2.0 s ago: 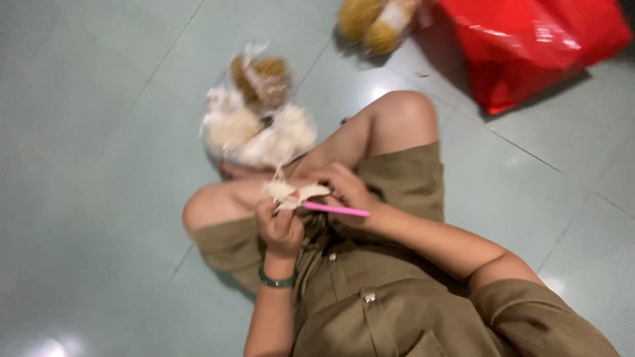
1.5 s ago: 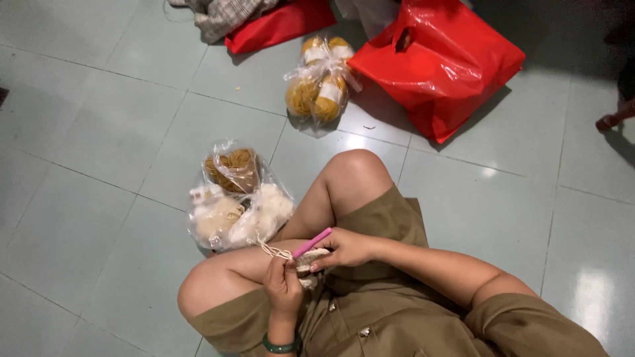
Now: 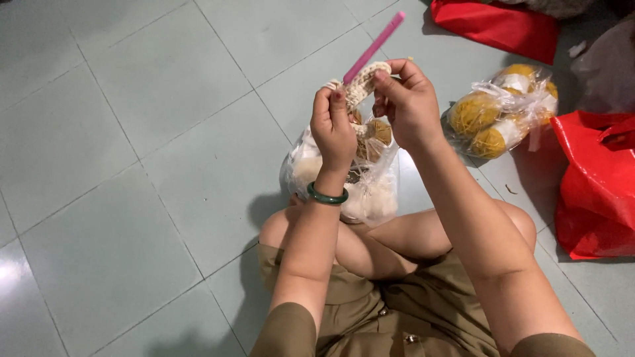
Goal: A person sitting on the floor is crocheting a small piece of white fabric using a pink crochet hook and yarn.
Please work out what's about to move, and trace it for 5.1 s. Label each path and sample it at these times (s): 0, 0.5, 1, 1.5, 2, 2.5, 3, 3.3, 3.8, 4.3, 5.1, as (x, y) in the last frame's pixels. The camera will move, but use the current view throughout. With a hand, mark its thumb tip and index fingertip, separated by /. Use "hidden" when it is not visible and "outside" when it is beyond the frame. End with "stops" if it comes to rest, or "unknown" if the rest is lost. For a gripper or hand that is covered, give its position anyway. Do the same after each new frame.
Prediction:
white crocheted piece: (361, 85) (410, 127) (420, 129) (426, 129) (428, 129) (427, 126) (427, 128) (428, 126) (429, 125) (356, 112) (330, 114)
pink crochet hook: (372, 50) (470, 141) (482, 167) (484, 160) (489, 154) (490, 143) (487, 146) (486, 146) (486, 144) (345, 57) (364, 89)
left hand: (339, 93)/(347, 95) (404, 153)/(397, 151) (398, 144)/(392, 132) (412, 142)/(413, 138) (416, 145)/(417, 138) (419, 143)/(420, 136) (417, 147)/(418, 138) (418, 148)/(418, 138) (419, 148)/(421, 138) (364, 112)/(368, 107) (326, 106)/(334, 108)
right hand: (380, 75)/(379, 72) (415, 116)/(434, 117) (440, 121)/(446, 123) (440, 120)/(450, 136) (440, 119)/(452, 131) (438, 117)/(450, 132) (435, 120)/(450, 135) (435, 119)/(449, 137) (431, 123)/(449, 130) (464, 137)/(499, 102) (467, 177)/(476, 175)

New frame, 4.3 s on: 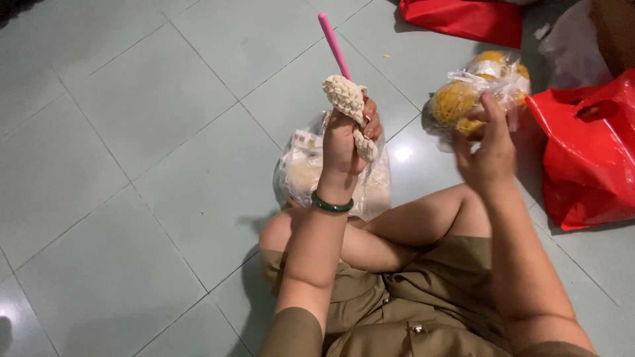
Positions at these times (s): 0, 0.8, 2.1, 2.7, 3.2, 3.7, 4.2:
white crocheted piece: (348, 103) (323, 107) (306, 129) (302, 128) (304, 85) (301, 77) (289, 90)
pink crochet hook: (335, 48) (356, 82) (323, 98) (319, 98) (306, 37) (298, 55) (283, 61)
left hand: (356, 103)/(360, 99) (319, 99)/(327, 101) (309, 128)/(312, 129) (305, 127)/(308, 129) (308, 88)/(311, 86) (309, 81)/(308, 68) (295, 91)/(295, 80)
right hand: (456, 128)/(490, 91) (461, 169)/(470, 167) outside/(500, 294) (560, 256)/(524, 242) (549, 260)/(523, 254) (505, 250)/(495, 251) (421, 338)/(428, 335)

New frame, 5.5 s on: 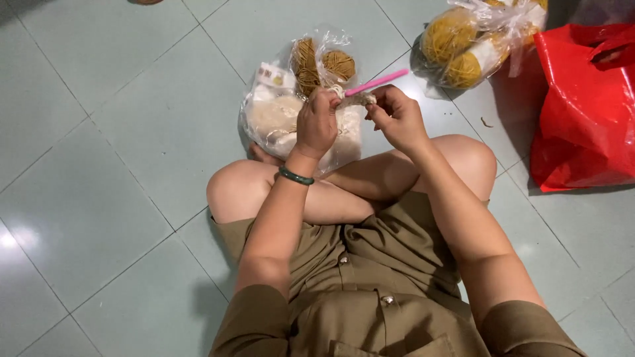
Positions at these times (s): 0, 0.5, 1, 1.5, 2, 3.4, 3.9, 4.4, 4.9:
white crocheted piece: (355, 100) (354, 111) (354, 108) (355, 109) (354, 110) (355, 109) (353, 106) (344, 96) (356, 114)
pink crochet hook: (374, 83) (377, 85) (373, 78) (372, 79) (375, 78) (377, 87) (372, 80) (357, 70) (380, 95)
left hand: (342, 99)/(338, 100) (338, 97)/(341, 103) (332, 91)/(336, 94) (333, 92)/(336, 95) (336, 91)/(340, 94) (336, 96)/(340, 98) (332, 94)/(336, 95) (320, 95)/(323, 94) (344, 101)/(346, 101)
right hand: (371, 107)/(370, 103) (379, 110)/(375, 107) (384, 108)/(376, 106) (386, 110)/(380, 110) (376, 118)/(376, 118) (389, 108)/(383, 108) (392, 108)/(380, 106) (384, 110)/(371, 107) (378, 107)/(372, 101)

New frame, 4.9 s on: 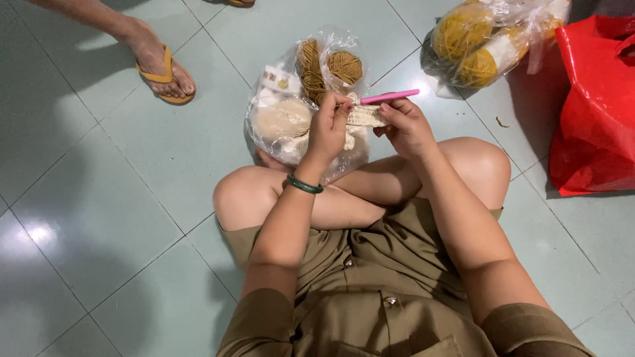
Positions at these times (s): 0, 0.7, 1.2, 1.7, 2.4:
white crocheted piece: (363, 116) (356, 127) (371, 112) (401, 115) (367, 143)
pink crochet hook: (387, 97) (375, 117) (388, 105) (418, 97) (393, 134)
left hand: (351, 102)/(353, 103) (356, 107)/(351, 117) (354, 108)/(342, 105) (285, 77)/(284, 68) (360, 104)/(377, 111)
right hand: (385, 109)/(379, 103) (372, 122)/(368, 116) (384, 113)/(379, 109) (424, 112)/(410, 103) (391, 142)/(392, 144)

